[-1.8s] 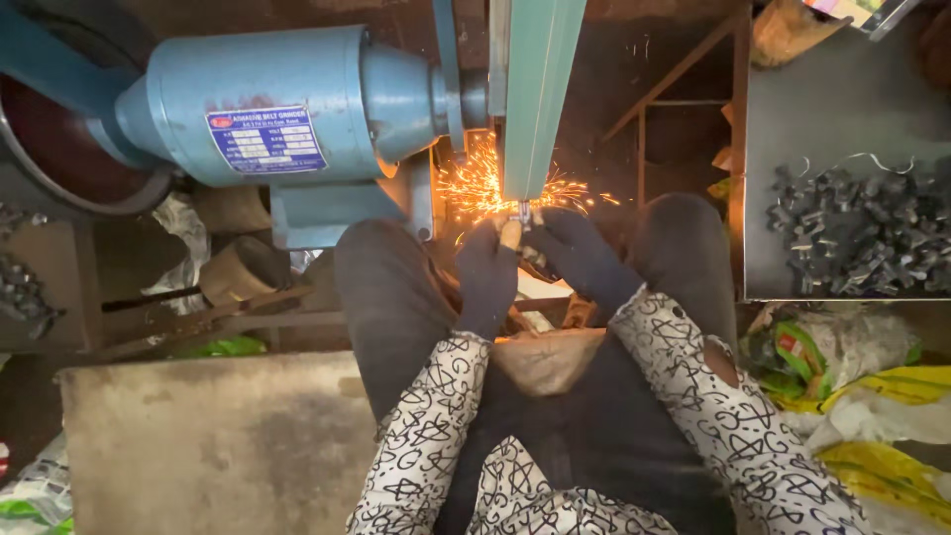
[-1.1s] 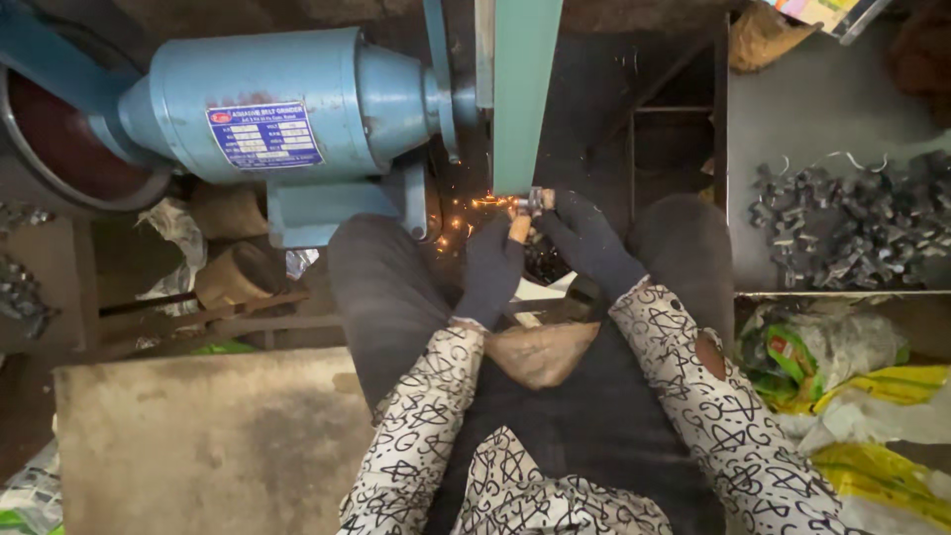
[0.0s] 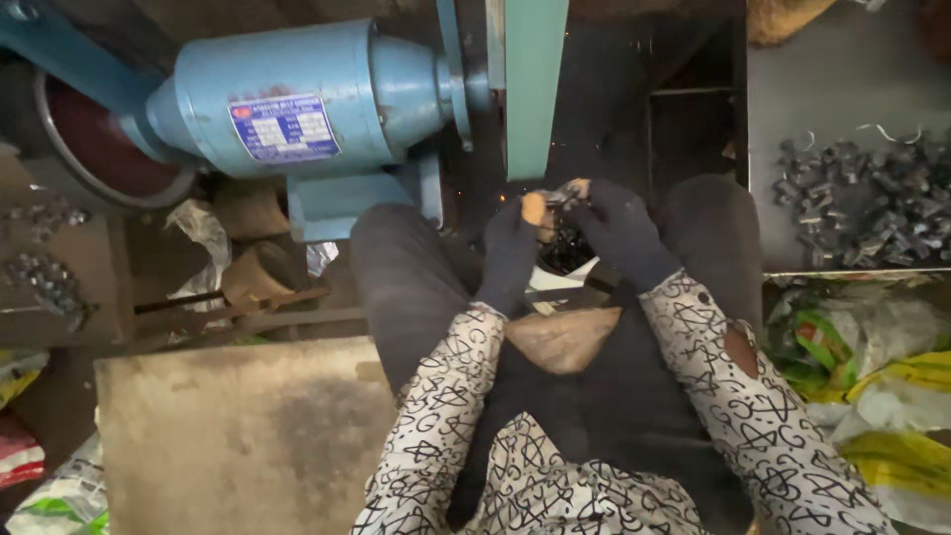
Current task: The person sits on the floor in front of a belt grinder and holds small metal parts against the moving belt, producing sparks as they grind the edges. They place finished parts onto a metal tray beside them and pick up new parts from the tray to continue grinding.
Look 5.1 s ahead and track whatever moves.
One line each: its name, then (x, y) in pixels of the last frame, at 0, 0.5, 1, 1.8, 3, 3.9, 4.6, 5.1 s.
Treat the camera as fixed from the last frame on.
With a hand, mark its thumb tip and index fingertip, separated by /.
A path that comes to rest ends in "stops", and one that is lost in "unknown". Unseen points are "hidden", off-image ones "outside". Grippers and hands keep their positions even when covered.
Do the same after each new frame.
small metal part: (557, 196) (532, 186) (548, 182) hidden hidden hidden hidden hidden
small metal part: hidden hidden hidden (536, 209) (544, 183) (530, 184) (537, 208) (532, 189)
left hand: (536, 199)/(542, 206) (517, 201)/(514, 200) (526, 201)/(526, 202) (524, 218)/(524, 201) (534, 203)/(536, 199) (517, 193)/(517, 184) (518, 207)/(515, 187) (519, 191)/(514, 196)
right hand: (567, 203)/(568, 193) (540, 195)/(530, 200) (559, 180)/(552, 176) (545, 224)/(543, 221) (548, 198)/(534, 201) (547, 189)/(554, 190) (541, 231)/(530, 227) (542, 198)/(544, 201)

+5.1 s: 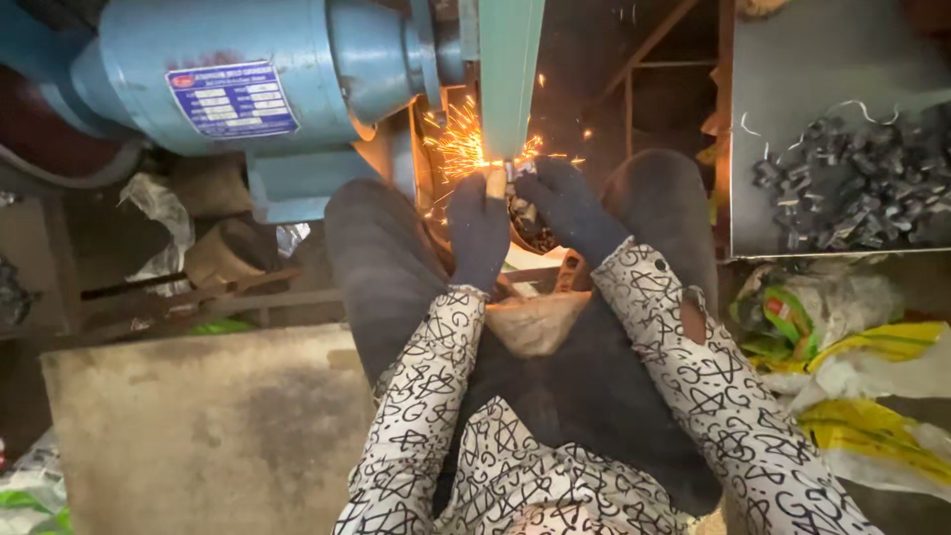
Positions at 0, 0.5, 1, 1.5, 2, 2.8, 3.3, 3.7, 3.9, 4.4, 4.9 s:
small metal part: hidden hidden hidden (513, 213) (510, 172) (524, 163) (517, 171) (533, 165) (542, 174) (510, 164) (526, 167)
left hand: (498, 174)/(492, 179) (530, 211)/(518, 214) (563, 209)/(568, 197) (502, 193)/(515, 176) (504, 184)/(512, 184) (513, 191)/(517, 193) (500, 180)/(505, 169) (515, 180)/(514, 171) (523, 179)/(527, 175) (497, 184)/(501, 172) (509, 185)/(509, 178)
right hand: (522, 180)/(524, 183) (654, 170)/(662, 161) (682, 173)/(668, 155) (525, 234)/(513, 238) (514, 187)/(510, 198) (531, 180)/(514, 176) (529, 177)/(525, 181) (545, 175)/(542, 173) (555, 183)/(548, 165) (518, 177)/(514, 177) (541, 181)/(538, 168)

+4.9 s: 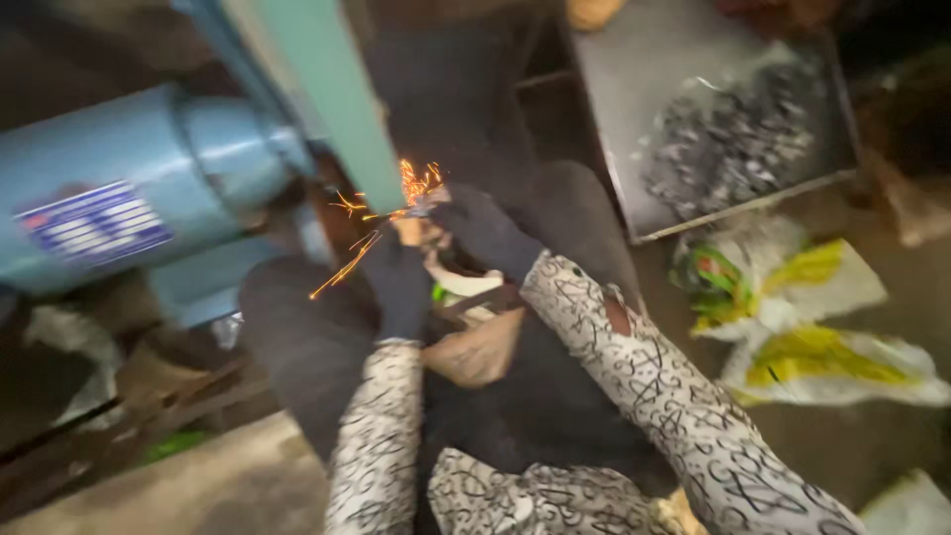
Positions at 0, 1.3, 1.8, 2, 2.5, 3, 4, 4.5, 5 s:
small metal part: hidden (407, 234) (406, 216) (406, 220) (418, 207) (414, 227) (421, 234) (408, 211) (430, 219)
left hand: (410, 228)/(410, 221) (390, 236)/(391, 214) (398, 224)/(405, 223) (402, 236)/(406, 224) (418, 224)/(422, 224) (406, 235)/(416, 218) (415, 241)/(404, 218) (398, 223)/(401, 218) (431, 238)/(426, 228)
right hand: (435, 218)/(431, 206) (413, 257)/(407, 264) (409, 229)/(412, 233) (417, 235)/(418, 242) (422, 215)/(410, 210) (423, 242)/(424, 240) (442, 248)/(429, 239) (419, 216)/(422, 217) (494, 204)/(492, 189)

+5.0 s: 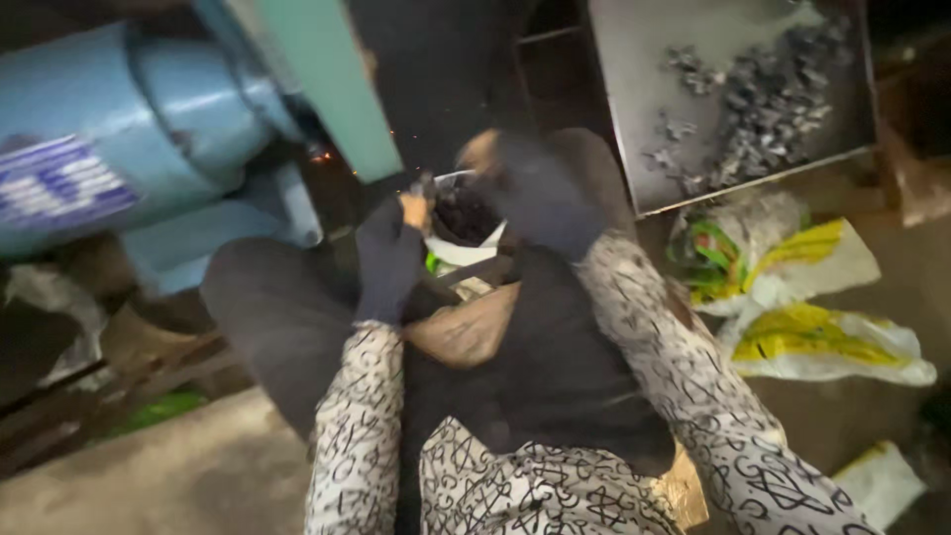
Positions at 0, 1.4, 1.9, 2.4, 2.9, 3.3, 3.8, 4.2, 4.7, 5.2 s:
small metal part: hidden (397, 183) (415, 176) (408, 196) (407, 176) (420, 196) (399, 175) (412, 170) hidden hidden
small metal part: hidden (643, 86) (643, 86) (643, 86) (643, 86) (643, 86) (643, 86) (643, 86) (530, 162) (416, 238)
left hand: (426, 209)/(420, 198) (388, 191)/(391, 195) (400, 197)/(405, 193) (398, 204)/(407, 189) (397, 190)/(403, 181) (408, 196)/(408, 185) (388, 190)/(389, 191) (398, 201)/(391, 182) (466, 245)/(453, 222) (394, 220)/(390, 204)
right hand: (495, 174)/(493, 159) (410, 198)/(410, 206) (423, 189)/(413, 186) (416, 203)/(422, 201) (419, 179)/(424, 182) (440, 201)/(428, 181) (406, 186)/(401, 182) (424, 178)/(421, 173) (620, 69)/(636, 50) (412, 253)/(413, 244)

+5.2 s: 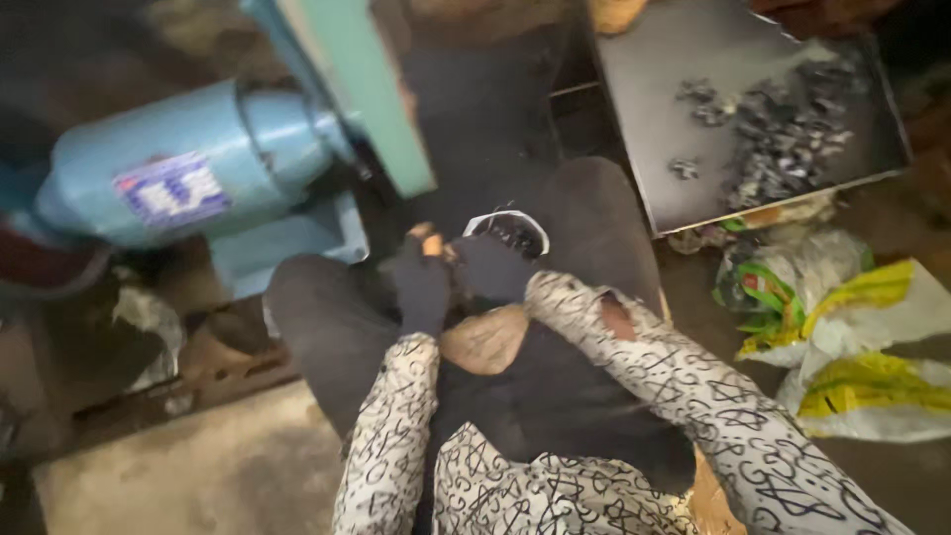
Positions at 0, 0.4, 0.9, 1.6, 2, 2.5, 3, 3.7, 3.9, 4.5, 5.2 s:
small metal part: (447, 250) (425, 239) (428, 206) (439, 197) (432, 216) (448, 194) (436, 223) (441, 194) hidden hidden hidden
small metal part: (684, 168) (684, 168) (684, 168) (684, 168) (684, 168) (684, 168) (684, 168) (684, 168) (684, 168) (458, 226) (437, 206)
left hand: (433, 241)/(431, 227) (420, 227)/(423, 215) (431, 214)/(436, 213) (445, 218)/(449, 221) (434, 221)/(443, 210) (442, 212)/(446, 210) (431, 228)/(424, 210) (439, 215)/(438, 221) (471, 247)/(471, 240) (436, 221)/(451, 210) (433, 221)/(438, 222)
right hand: (447, 270)/(449, 263) (437, 243)/(435, 255) (447, 219)/(451, 226) (457, 211)/(445, 211) (451, 229)/(448, 232) (466, 205)/(463, 207) (458, 231)/(453, 230) (451, 196)/(447, 199) (531, 193)/(531, 173) (460, 230)/(476, 223) (447, 218)/(443, 220)

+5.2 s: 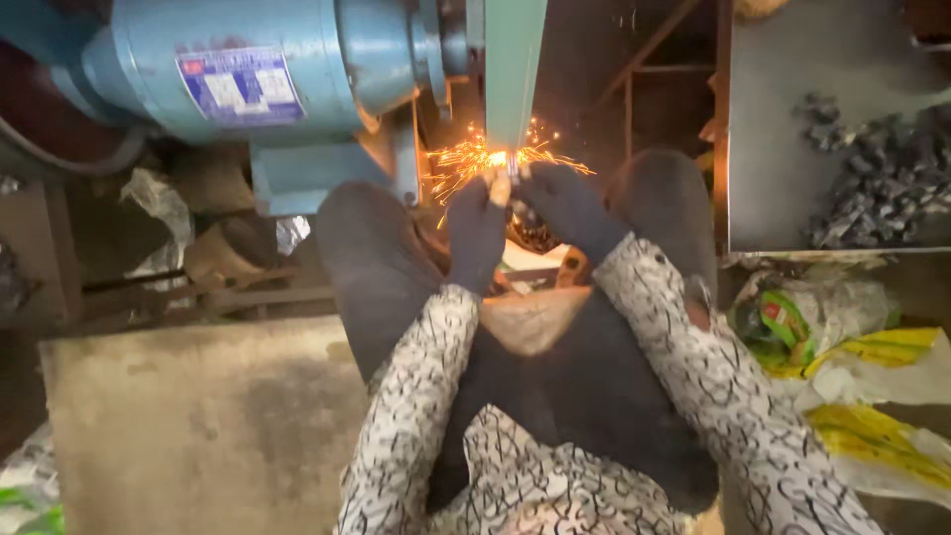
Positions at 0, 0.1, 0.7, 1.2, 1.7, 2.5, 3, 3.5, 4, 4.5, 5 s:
small metal part: (513, 168) (514, 171) (523, 162) (520, 181) (533, 159) (513, 161) (527, 160) hidden hidden hidden hidden
small metal part: (817, 108) (817, 108) (817, 108) (817, 108) (817, 108) (817, 108) (817, 108) (732, 114) (499, 209) (509, 166) (520, 165)
left hand: (503, 182)/(505, 184) (502, 183)/(506, 182) (521, 182)/(521, 178) (510, 188)/(518, 174) (514, 175)/(521, 169) (501, 173)/(501, 172) (511, 174)/(510, 167) (546, 226)/(541, 211) (488, 187)/(498, 177) (500, 180)/(501, 169) (508, 179)/(510, 172)
right hand: (518, 183)/(512, 184) (518, 188)/(513, 195) (529, 174)/(515, 170) (530, 192)/(527, 195) (540, 168)/(538, 171) (520, 170)/(516, 174) (536, 171)/(524, 166) (725, 119)/(724, 101) (501, 229)/(499, 241) (509, 185)/(507, 194) (528, 179)/(518, 183)

